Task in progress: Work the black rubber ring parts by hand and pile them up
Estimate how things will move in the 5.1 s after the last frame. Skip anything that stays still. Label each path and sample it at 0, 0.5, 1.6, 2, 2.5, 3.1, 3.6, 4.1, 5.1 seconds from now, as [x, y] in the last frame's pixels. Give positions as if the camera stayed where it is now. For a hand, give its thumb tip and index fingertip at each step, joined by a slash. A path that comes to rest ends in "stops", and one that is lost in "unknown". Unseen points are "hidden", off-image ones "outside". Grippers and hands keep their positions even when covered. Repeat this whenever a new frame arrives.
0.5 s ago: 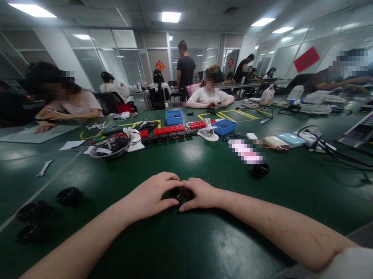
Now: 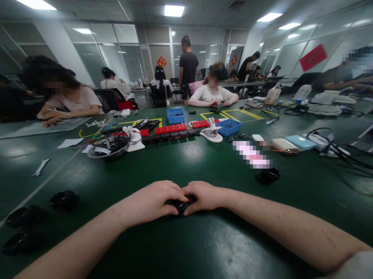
black threaded ring body: [180, 207] [182, 203] [179, 204] [182, 208] [180, 207] [178, 209] [176, 203] [177, 205] [178, 178]
black hexagonal ring nut: [189, 201] hidden [189, 207] [192, 206] [192, 194] [192, 178] [196, 191] [201, 196] [202, 195]
left hand: [177, 212]/[191, 207] [184, 215]/[183, 202] [183, 223]/[181, 197] [175, 214]/[191, 207] [166, 228]/[171, 188] [181, 224]/[182, 204] [177, 217]/[181, 197] [178, 221]/[179, 188] [181, 217]/[165, 185]
right hand: [185, 217]/[181, 204] [182, 225]/[182, 202] [180, 231]/[177, 199] [187, 223]/[184, 209] [177, 217]/[178, 182] [190, 187]/[186, 170] [197, 198]/[193, 190] [205, 207]/[195, 188] [176, 179]/[176, 174]

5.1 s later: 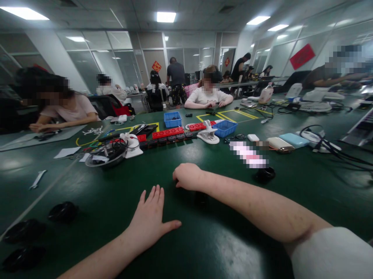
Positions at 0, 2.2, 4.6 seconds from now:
black threaded ring body: [177, 182] [281, 176] [281, 176]
black hexagonal ring nut: [201, 198] [201, 198] [306, 165]
right hand: [174, 184]/[174, 178] [281, 161]/[281, 150] [300, 164]/[314, 162]

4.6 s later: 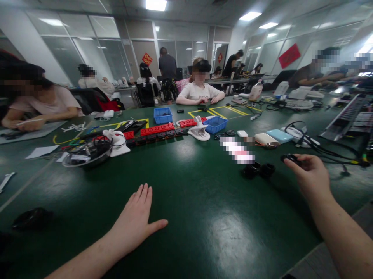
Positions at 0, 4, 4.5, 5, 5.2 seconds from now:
black ring fitting with nut: hidden hidden [142, 166] [174, 193] [177, 203]
right hand: [285, 159]/[297, 157] [165, 232]/[172, 230] [166, 221]/[174, 225] [178, 183]/[179, 192] [176, 184]/[173, 188]

